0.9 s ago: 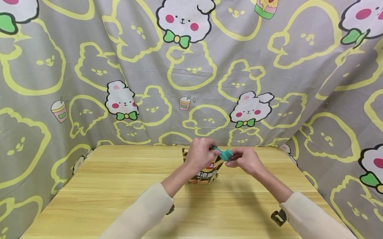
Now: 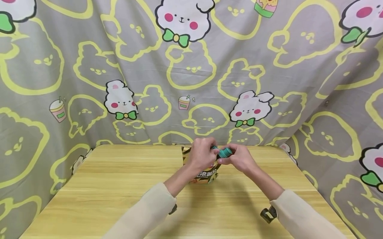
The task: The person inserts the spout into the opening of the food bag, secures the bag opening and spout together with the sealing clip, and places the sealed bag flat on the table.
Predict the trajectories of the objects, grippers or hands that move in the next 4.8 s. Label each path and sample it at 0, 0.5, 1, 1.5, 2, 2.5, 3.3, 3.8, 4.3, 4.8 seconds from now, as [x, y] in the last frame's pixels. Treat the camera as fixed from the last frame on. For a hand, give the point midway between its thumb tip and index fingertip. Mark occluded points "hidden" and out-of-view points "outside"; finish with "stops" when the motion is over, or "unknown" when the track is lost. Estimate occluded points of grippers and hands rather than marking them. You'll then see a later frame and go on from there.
left hand: [217, 151] [217, 150] [216, 148] [219, 149] [215, 149] [204, 151] [193, 149] [184, 147] [177, 156] [182, 171]
right hand: [220, 157] [219, 156] [219, 155] [219, 155] [220, 155] [229, 160] [232, 175] [229, 177] [221, 173] [216, 173]

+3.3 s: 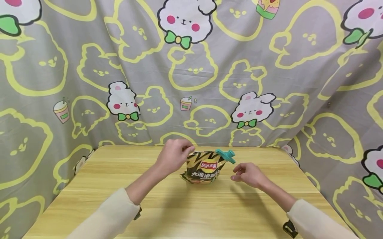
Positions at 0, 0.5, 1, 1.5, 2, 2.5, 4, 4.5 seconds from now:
teal sealing clip with spout: [226, 155] [226, 155] [226, 155] [226, 155] [226, 156] [225, 152] [220, 143] [218, 152]
left hand: [195, 150] [186, 148] [179, 157] [183, 172] [188, 177] [188, 175] stops
right hand: [234, 177] [231, 179] [223, 174] [218, 174] stops

